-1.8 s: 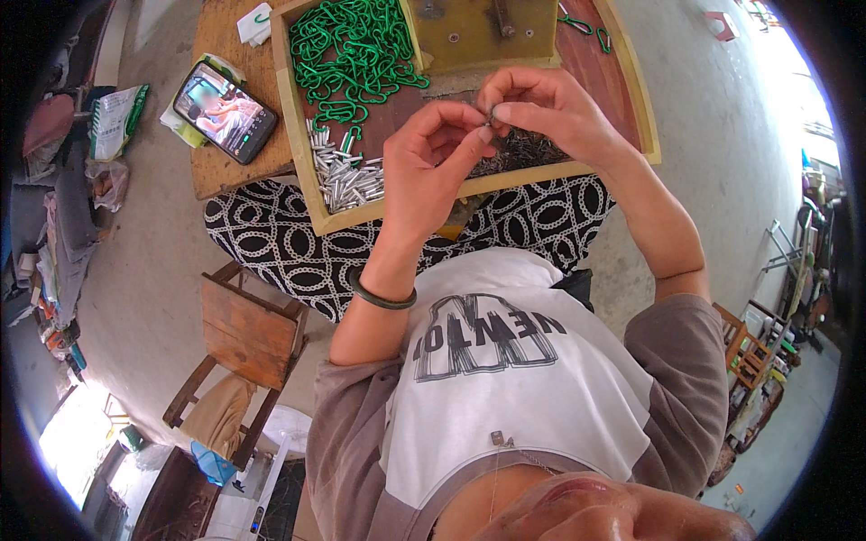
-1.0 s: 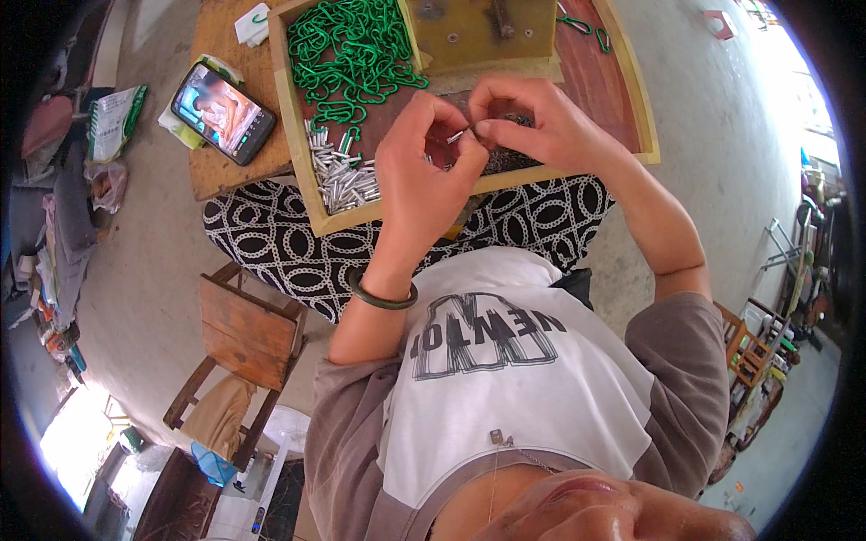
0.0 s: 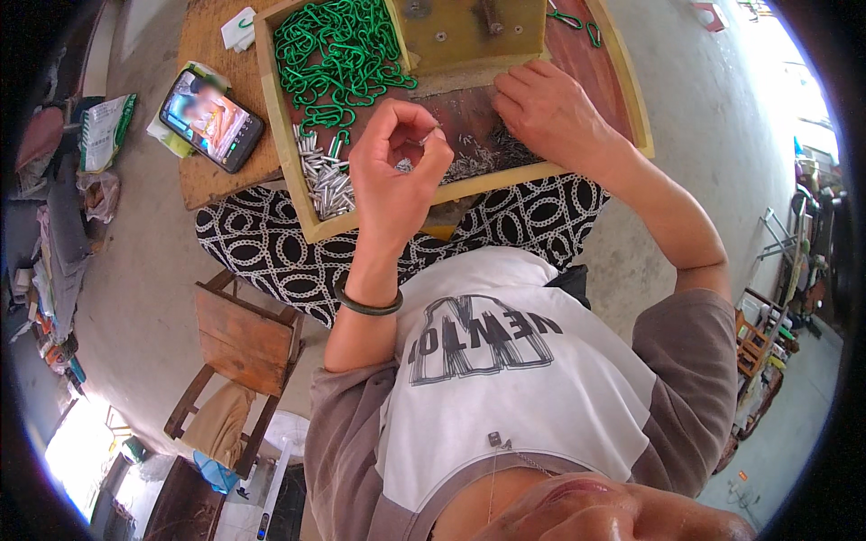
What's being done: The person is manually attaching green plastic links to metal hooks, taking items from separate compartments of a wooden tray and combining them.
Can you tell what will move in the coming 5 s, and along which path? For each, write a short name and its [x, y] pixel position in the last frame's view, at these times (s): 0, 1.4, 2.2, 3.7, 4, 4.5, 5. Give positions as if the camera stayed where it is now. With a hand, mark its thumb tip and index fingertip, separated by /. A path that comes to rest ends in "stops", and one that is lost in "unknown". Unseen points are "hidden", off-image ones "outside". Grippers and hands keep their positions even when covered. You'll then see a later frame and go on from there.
small silver metal tube: [429, 137] [427, 141] [424, 141] [444, 138] [445, 141] [446, 141] [440, 136]
left hand: [436, 132]/[429, 123] [435, 135]/[430, 129] [433, 135]/[428, 127] [457, 137]/[447, 128] stops
right hand: [512, 118]/[509, 107] [505, 115]/[501, 106] [495, 109]/[501, 98] [485, 131]/[482, 114] [483, 130]/[481, 117] [481, 130]/[474, 119] [473, 138]/[468, 125]

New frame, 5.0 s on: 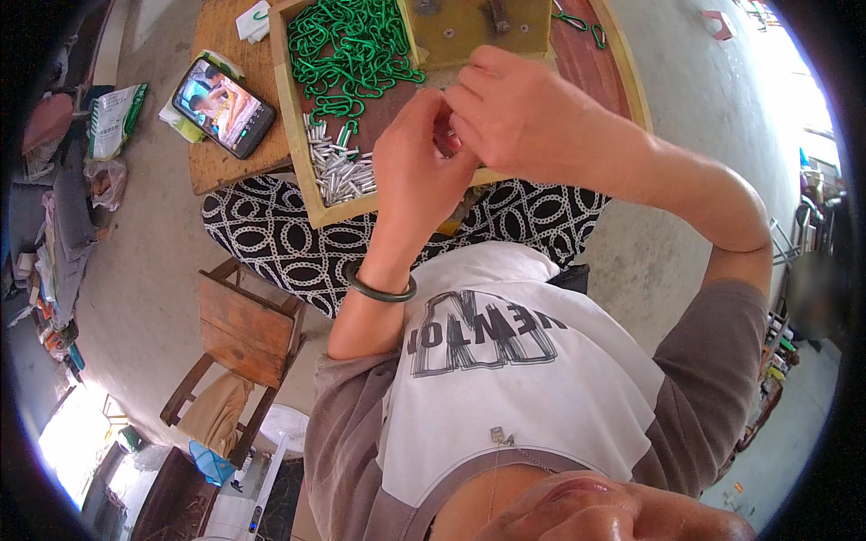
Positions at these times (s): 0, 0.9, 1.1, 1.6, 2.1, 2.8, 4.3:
small silver metal tube: [446, 128] [434, 116] [434, 115] [436, 113] [437, 111] outside outside
left hand: [467, 133]/[455, 119] [440, 119]/[434, 110] [440, 123]/[442, 119] [433, 124]/[438, 117] [438, 118]/[429, 111] [387, 79]/[364, 61] [398, 89]/[388, 79]
right hand: [477, 130]/[473, 117] [467, 105]/[464, 98] [470, 110]/[467, 106] [461, 113]/[462, 114] [455, 113]/[439, 92] outside [427, 64]/[430, 59]

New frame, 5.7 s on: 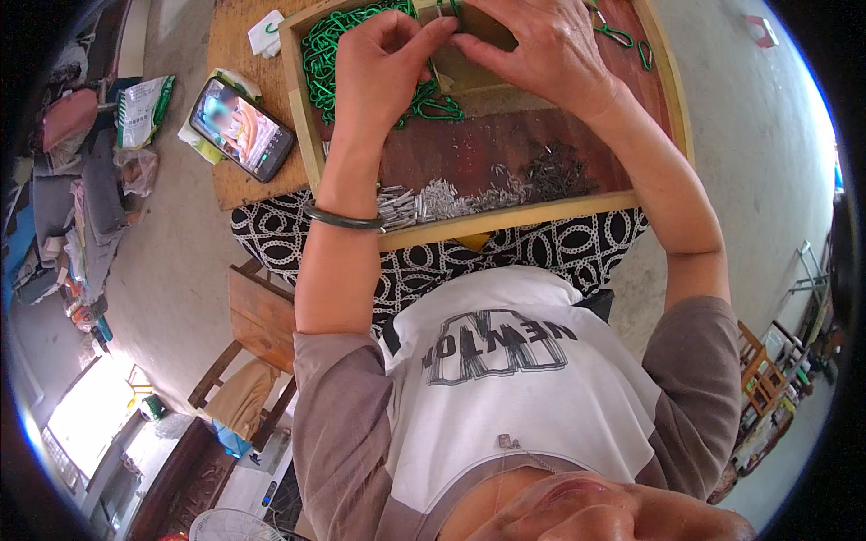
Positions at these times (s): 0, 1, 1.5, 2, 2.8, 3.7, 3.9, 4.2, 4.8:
left hand: [449, 26]/[427, 48] [425, 35]/[360, 1] [427, 30]/outside [429, 33]/outside [432, 33]/[365, 4] [433, 30]/outside [436, 28]/outside [432, 28]/outside [433, 26]/outside
right hand: [464, 34]/outside [461, 4]/outside [456, 7]/outside [470, 21]/outside [481, 104]/[459, 77] [454, 189]/[446, 178] [453, 184]/[445, 174] [478, 145]/[469, 133] [468, 157]/[466, 147]

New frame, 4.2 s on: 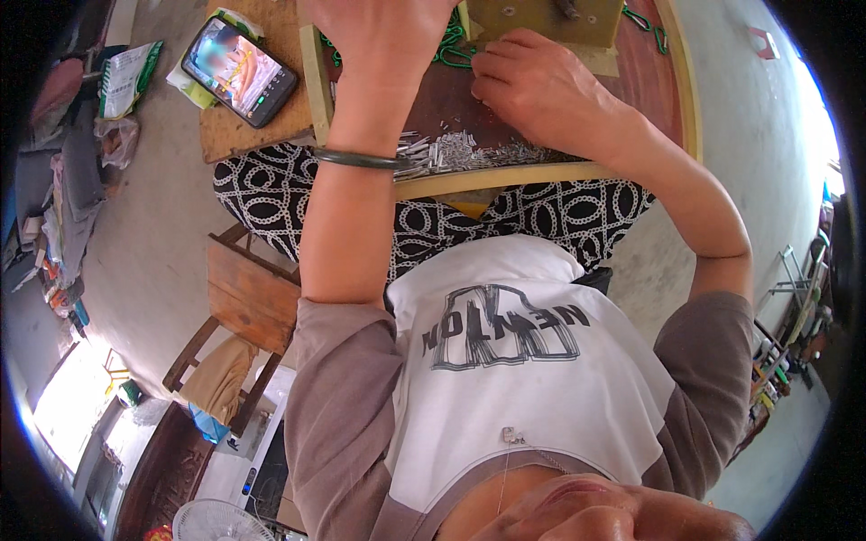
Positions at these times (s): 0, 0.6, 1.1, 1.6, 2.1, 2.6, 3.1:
right hand: [497, 101]/[489, 88] [486, 111]/[485, 102] outside outside outside outside outside

